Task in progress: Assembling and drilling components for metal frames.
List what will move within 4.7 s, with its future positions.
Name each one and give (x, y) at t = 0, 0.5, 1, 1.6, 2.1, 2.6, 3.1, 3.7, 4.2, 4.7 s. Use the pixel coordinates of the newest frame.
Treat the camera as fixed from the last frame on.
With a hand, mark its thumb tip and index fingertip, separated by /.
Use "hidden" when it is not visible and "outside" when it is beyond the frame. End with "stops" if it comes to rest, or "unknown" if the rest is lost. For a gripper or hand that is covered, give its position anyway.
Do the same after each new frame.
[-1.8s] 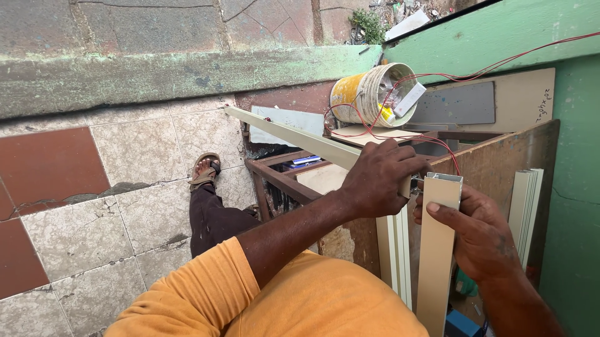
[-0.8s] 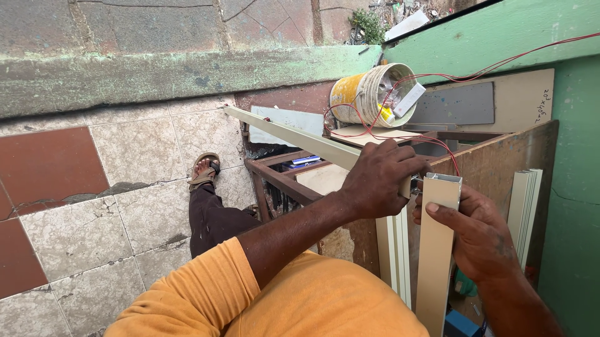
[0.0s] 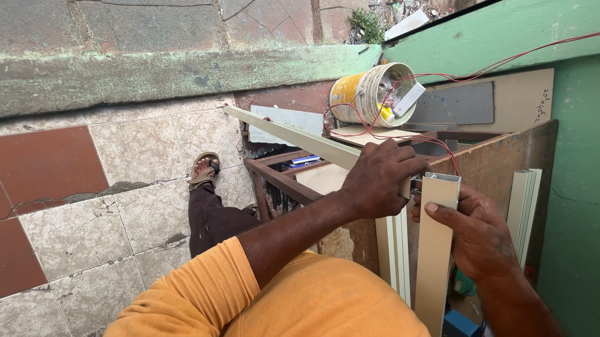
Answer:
long cream aluminium profile: (313, 143) (312, 143) (312, 144) (313, 143) (313, 146) (314, 149) (311, 149) (308, 149) (308, 149) (322, 153)
beige aluminium profile with end holes: (433, 257) (430, 257) (430, 255) (435, 255) (430, 262) (432, 264) (431, 263) (437, 259) (436, 257) (446, 262)
right hand: (434, 205)/(426, 191) (429, 205)/(423, 189) (431, 204)/(428, 183) (437, 203)/(433, 183) (419, 201)/(436, 184) (416, 188)/(428, 177) (414, 182)/(427, 172) (433, 201)/(429, 178) (439, 197)/(432, 178) (432, 193)/(428, 171)

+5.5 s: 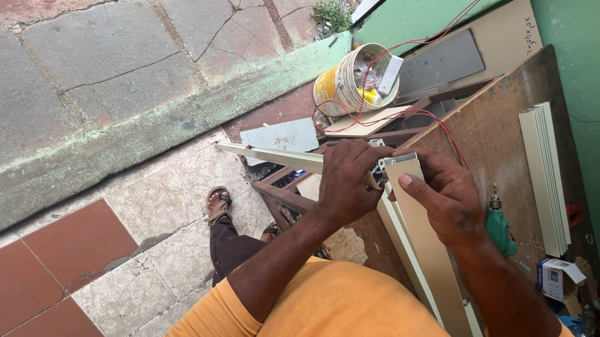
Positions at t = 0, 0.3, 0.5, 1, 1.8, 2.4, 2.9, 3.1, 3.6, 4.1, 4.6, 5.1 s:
long cream aluminium profile: (294, 160) (295, 160) (295, 160) (294, 160) (289, 160) (289, 161) (295, 160) (299, 162) (301, 162) (300, 161) (318, 140) (370, 121)
beige aluminium profile with end holes: (428, 248) (428, 247) (428, 248) (424, 247) (415, 249) (424, 265) (424, 271) (425, 271) (427, 276) (425, 279) (407, 219) (400, 218)
left hand: (387, 182)/(391, 154) (390, 183)/(390, 155) (389, 182)/(390, 154) (387, 184)/(389, 152) (380, 186)/(391, 152) (378, 186)/(384, 165) (380, 182)/(385, 167) (380, 183)/(385, 168) (383, 186)/(388, 167) (383, 194)/(388, 175) (379, 178)/(382, 165) (403, 169)/(395, 163)
right hand: (406, 178)/(396, 158) (405, 178)/(395, 158) (405, 178)/(393, 158) (399, 178)/(394, 154) (387, 186)/(391, 155) (381, 193)/(398, 160) (383, 195)/(402, 162) (383, 197)/(401, 164) (386, 196)/(399, 161) (381, 193)/(397, 160) (391, 222)/(403, 191) (389, 221)/(396, 195)

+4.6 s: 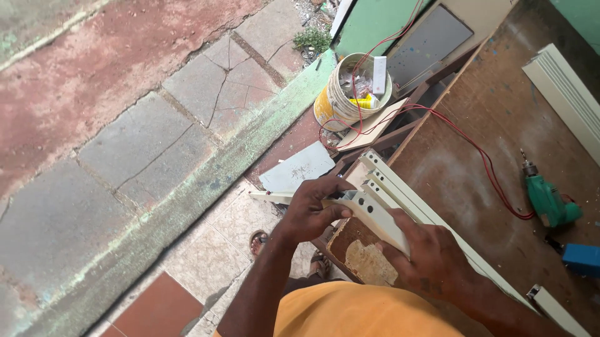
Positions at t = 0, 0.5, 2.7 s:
long cream aluminium profile: (284, 198) (318, 169) (266, 210)
beige aluminium profile with end holes: (398, 239) (393, 238) (363, 266)
left hand: (352, 213)/(354, 196) (364, 205)/(362, 194) (290, 203)/(318, 214)

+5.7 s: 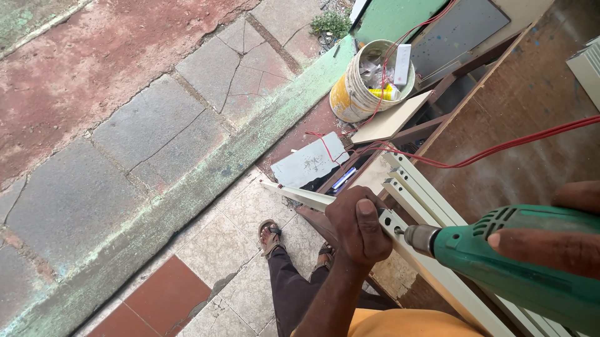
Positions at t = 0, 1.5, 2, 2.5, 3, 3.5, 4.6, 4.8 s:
long cream aluminium profile: (316, 200) (306, 205) (300, 207) (303, 205) (307, 204) (307, 204) (325, 217) (307, 208)
beige aluminium profile with end holes: (448, 286) (436, 283) (433, 284) (435, 285) (436, 283) (433, 283) (440, 287) (432, 284)
green electric drill with red cord: hidden hidden hidden hidden (521, 263) (520, 269) (518, 268) (507, 268)
left hand: (365, 199)/(375, 214) (374, 247)/(373, 218) (370, 243)/(371, 223) (373, 242)/(373, 222) (379, 245)/(380, 222) (377, 245)/(375, 225) (379, 248)/(388, 229) (380, 250)/(385, 229)

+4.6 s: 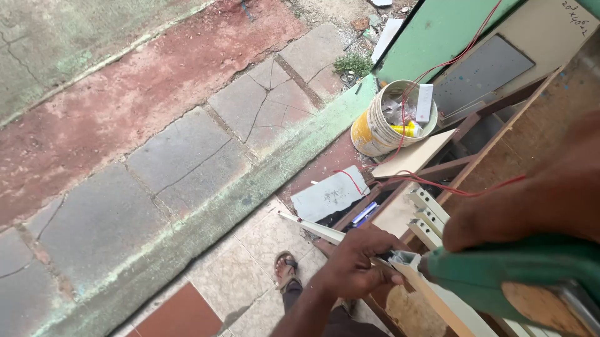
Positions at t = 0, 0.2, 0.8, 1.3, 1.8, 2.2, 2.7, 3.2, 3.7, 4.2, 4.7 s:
long cream aluminium profile: (329, 234) (312, 225) (319, 224) (319, 222) (319, 224) (324, 221) (339, 216) (320, 222) (319, 225) (322, 223) hidden
beige aluminium profile with end holes: (444, 303) (436, 300) (453, 316) (438, 308) (444, 311) (455, 322) (390, 269) (447, 324) (450, 317) (448, 317) (394, 263)
green electric drill with red cord: (517, 281) (507, 282) (529, 296) (515, 298) (532, 293) (518, 305) (527, 306) (499, 294) (522, 297) (510, 295) (528, 303)
left hand: (383, 264)/(391, 245) (384, 266)/(389, 246) (382, 272)/(384, 250) (383, 271)/(385, 250) (382, 274)/(386, 251) (383, 278)/(381, 259) (385, 279)/(382, 257) (385, 277)/(384, 257) (381, 279)/(383, 258) (382, 273)/(385, 251) (382, 269)/(378, 249)
right hand: (489, 259)/(425, 237) (523, 278)/(457, 253) (569, 324)/(499, 280) outside/(469, 312) (550, 329)/(521, 290) (585, 315)/(540, 278) (577, 316)/(516, 266) (522, 334)/(466, 298) (573, 309)/(522, 273) (541, 320)/(480, 288) (573, 330)/(505, 288)

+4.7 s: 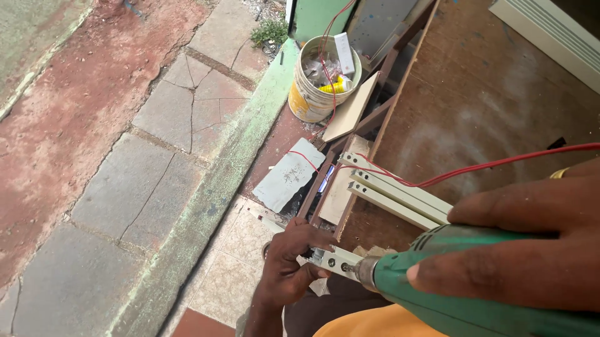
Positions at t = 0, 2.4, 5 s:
beige aluminium profile with end holes: (347, 263) (410, 299) (421, 302)
green electric drill with red cord: (464, 286) (499, 242) (516, 253)
left hand: (335, 276)/(330, 252) (344, 272)/(339, 247) (359, 284)/(354, 254)
right hand: (514, 301)/(437, 279) (515, 244)/(502, 210) (502, 237)/(519, 226)

